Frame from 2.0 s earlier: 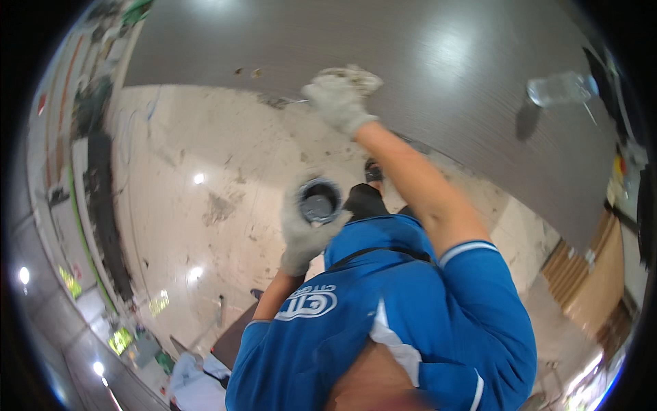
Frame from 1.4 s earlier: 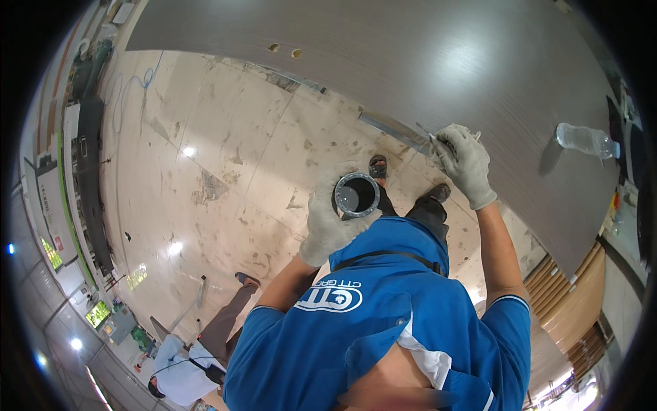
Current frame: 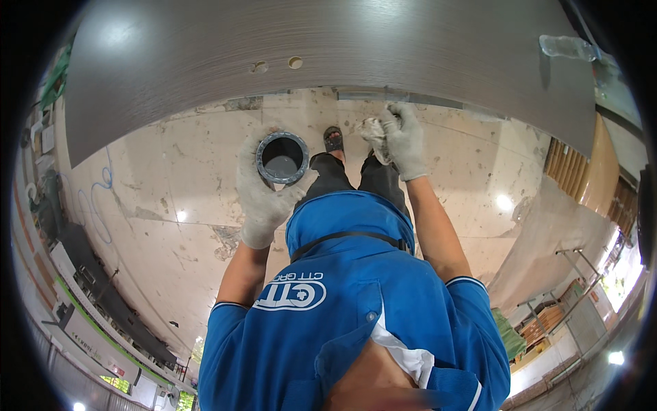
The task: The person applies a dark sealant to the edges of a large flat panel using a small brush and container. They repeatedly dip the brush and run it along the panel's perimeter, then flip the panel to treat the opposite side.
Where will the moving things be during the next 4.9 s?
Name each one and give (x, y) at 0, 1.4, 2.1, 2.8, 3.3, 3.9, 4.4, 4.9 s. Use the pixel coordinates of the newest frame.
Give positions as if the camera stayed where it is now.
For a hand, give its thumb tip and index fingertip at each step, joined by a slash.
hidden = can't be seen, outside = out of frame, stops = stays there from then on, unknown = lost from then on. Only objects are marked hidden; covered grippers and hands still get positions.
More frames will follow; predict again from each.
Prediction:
small jar of dark sealant: (282, 158) (300, 140) (352, 167) (338, 178) (478, 171) (488, 177) (469, 171) (485, 147)
small thin brush: (387, 100) (331, 107) (439, 110) (410, 119) (481, 132) (452, 124) (426, 110) (513, 131)
stained white rag: (377, 137) (336, 138) (426, 150) (407, 161) (477, 163) (461, 146) (432, 133) (499, 157)
left hand: (313, 174)/(273, 128) (335, 157)/(293, 110) (374, 186)/(342, 135) (368, 190)/(331, 147) (481, 188)/(480, 144) (489, 194)/(494, 151) (472, 189)/(474, 141) (490, 169)/(489, 122)
right hand: (381, 112)/(386, 109) (334, 113)/(336, 111) (438, 125)/(438, 124) (415, 136)/(415, 131) (483, 145)/(480, 142) (459, 137)/(453, 131) (433, 121)/(430, 117) (510, 138)/(506, 139)

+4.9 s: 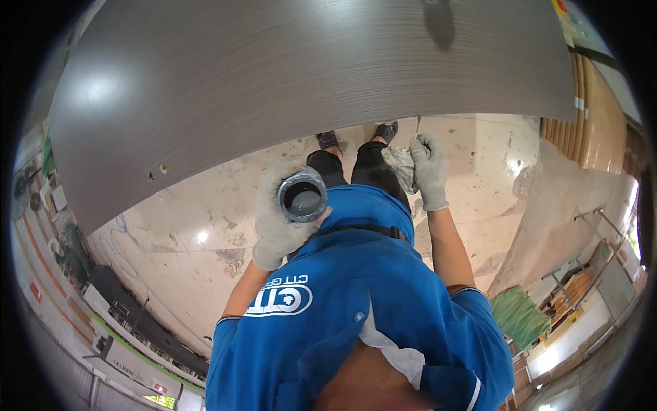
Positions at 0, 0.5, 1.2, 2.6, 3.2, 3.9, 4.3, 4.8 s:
small jar of dark sealant: (303, 195) (419, 160) (488, 148) (572, 134) (575, 130) (579, 126) (597, 118) (603, 117)
small thin brush: (418, 126) (479, 123) (524, 127) (553, 123) (548, 115) (565, 120) (531, 126) (548, 119)
stained white rag: (400, 166) (465, 151) (510, 152) (545, 142) (536, 128) (552, 131) (523, 139) (549, 137)
left hand: (328, 211)/(298, 168) (440, 187)/(418, 129) (492, 173)/(496, 122) (569, 151)/(571, 112) (566, 149)/(576, 111) (573, 145)/(578, 105) (593, 137)/(592, 97) (601, 135)/(597, 94)
right hand: (410, 139)/(412, 139) (477, 129)/(476, 128) (517, 137)/(517, 134) (553, 131)/(549, 130) (547, 121)/(542, 119) (562, 125)/(557, 123) (530, 126)/(526, 126) (551, 123)/(547, 123)

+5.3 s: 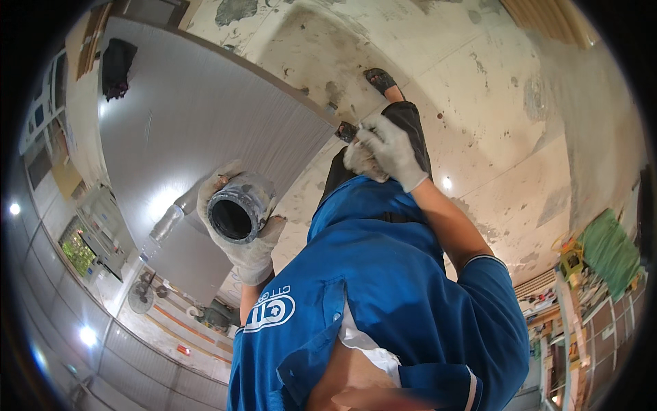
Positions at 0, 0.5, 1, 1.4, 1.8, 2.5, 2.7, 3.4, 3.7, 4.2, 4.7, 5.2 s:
small jar of dark sealant: (238, 210) (260, 227) (268, 234) (269, 239) (273, 242) (281, 254) (281, 255) (311, 268) (316, 266) (318, 265) (310, 264) (298, 243)
small thin brush: (356, 118) (357, 119) (340, 101) (321, 95) (290, 67) (221, 34) (304, 70) (339, 64) (354, 93) (344, 91) (355, 92) (314, 20)
stained white rag: (362, 161) (389, 123) (367, 101) (348, 92) (316, 62) (263, 30) (331, 72) (336, 118) (361, 133) (350, 135) (368, 125) (346, 54)
left hand: (290, 220)/(217, 175) (304, 222)/(232, 203) (314, 223)/(241, 216) (317, 228)/(242, 222) (313, 231)/(246, 225) (319, 237)/(254, 239) (319, 242)/(254, 239) (347, 258)/(285, 256) (346, 255)/(290, 254) (346, 256)/(292, 255) (338, 258)/(284, 256) (324, 229)/(274, 233)
right hand: (361, 135)/(363, 129) (375, 116)/(371, 109) (352, 97)/(349, 93) (335, 91)/(333, 87) (299, 61)/(295, 57) (233, 31)/(234, 27) (315, 69)/(308, 63) (341, 77)/(343, 72) (353, 102)/(353, 98) (343, 107)/(343, 104) (353, 97)/(353, 91) (320, 27)/(320, 22)

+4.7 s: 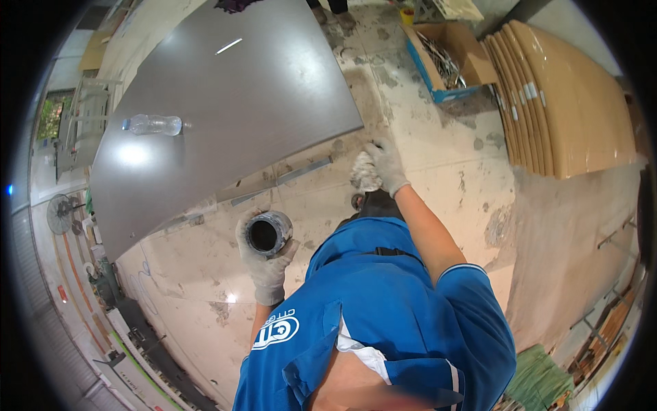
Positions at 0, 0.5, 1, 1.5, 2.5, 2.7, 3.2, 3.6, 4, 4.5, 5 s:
small jar of dark sealant: (268, 233) (273, 204) (323, 100) (351, 91) (362, 140) (357, 160) (339, 149) (308, 61) (298, 33) stops
small thin brush: (371, 142) (380, 77) (342, 33) (332, 27) (369, 118) (375, 131) (351, 56) (331, 26) (332, 23) (324, 14) outside
stained white rag: (364, 172) (384, 111) (366, 38) (358, 33) (396, 106) (390, 92) (376, 60) (373, 40) (371, 26) (369, 9) outside
left hand: (297, 242)/(250, 211) (306, 202)/(257, 186) (358, 83)/(299, 98) (380, 74)/(324, 93) (390, 117)/(329, 140) (386, 139)/(325, 160) (366, 120)/(311, 156) (333, 37)/(286, 78) (322, 12)/(277, 53) stops
right hand: (368, 143)/(369, 142) (381, 83)/(382, 81) (355, 32)/(352, 32) (342, 27)/(338, 27) (380, 110)/(378, 112) (386, 129)/(385, 129) (356, 56)/(353, 56) (340, 22)/(338, 23) (337, 18)/(336, 23) (330, 10)/(329, 13) outside

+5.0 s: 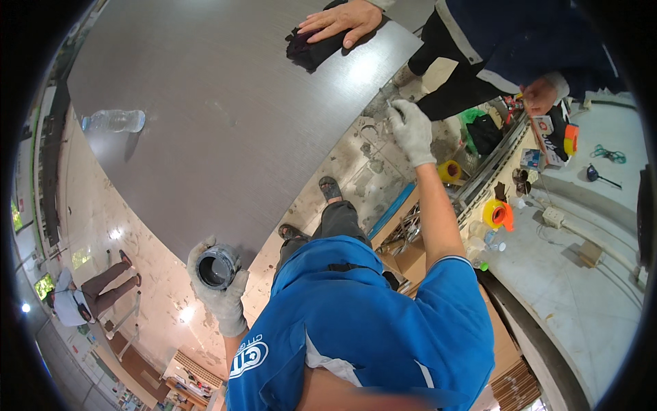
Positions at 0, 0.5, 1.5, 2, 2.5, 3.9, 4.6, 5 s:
small jar of dark sealant: (218, 267) (214, 269) (185, 331) (160, 329) (107, 265) (58, 149) (57, 133) (58, 106)
small thin brush: (386, 100) hidden hidden hidden (128, 178) (83, 110) (79, 89) (77, 80)
stained white rag: (394, 142) (418, 82) (219, 254) (214, 239) (133, 163) (86, 95) (82, 79) (83, 74)
left hand: (249, 272)/(205, 244) (245, 272)/(201, 245) (197, 332)/(175, 318) (168, 329)/(153, 318) (111, 263)/(103, 256) (60, 147)/(59, 144) (59, 131)/(57, 128) (60, 107)/(60, 101)
right hand: (391, 109)/(393, 103) (430, 54)/(434, 49) (194, 259)/(192, 256) (204, 241)/(203, 237) (131, 176)/(130, 173) (84, 108)/(83, 106) (80, 89)/(80, 87) (78, 81)/(80, 79)

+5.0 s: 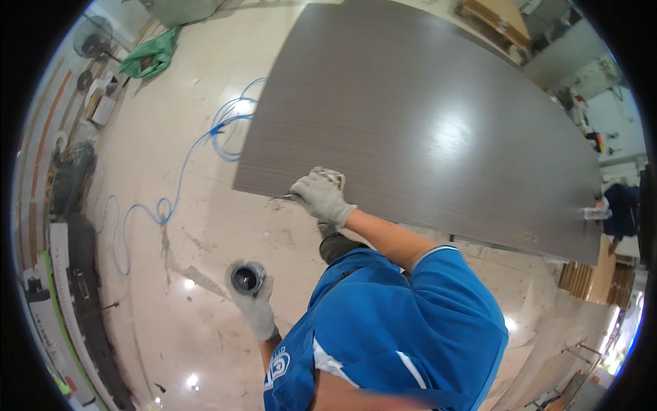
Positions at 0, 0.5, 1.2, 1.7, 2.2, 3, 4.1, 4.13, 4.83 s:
small jar of dark sealant: (247, 278) (175, 193) (209, 102) (232, 67) (273, 77) (287, 110) hidden hidden hidden
small thin brush: (283, 196) hidden hidden (264, 87) (339, 42) hidden hidden hidden hidden
stained white rag: (331, 179) (281, 138) (286, 117) (286, 101) (315, 57) hidden (309, 206) (300, 229) (230, 270)
left hand: (272, 278)/(236, 262) (190, 200)/(175, 181) (213, 111)/(210, 92) (236, 74)/(238, 59) (272, 80)/(278, 71) (283, 112)/(293, 106) (301, 43)/(302, 51) (302, 42)/(304, 50) (313, 40)/(310, 50)
right hand: (296, 196)/(296, 192) (252, 137)/(257, 134) (269, 103)/(275, 103) (278, 83)/(282, 86) (331, 46)/(332, 50) (332, 52)/(334, 60) (312, 190)/(315, 200) (305, 224)/(308, 233) (233, 298)/(244, 290)

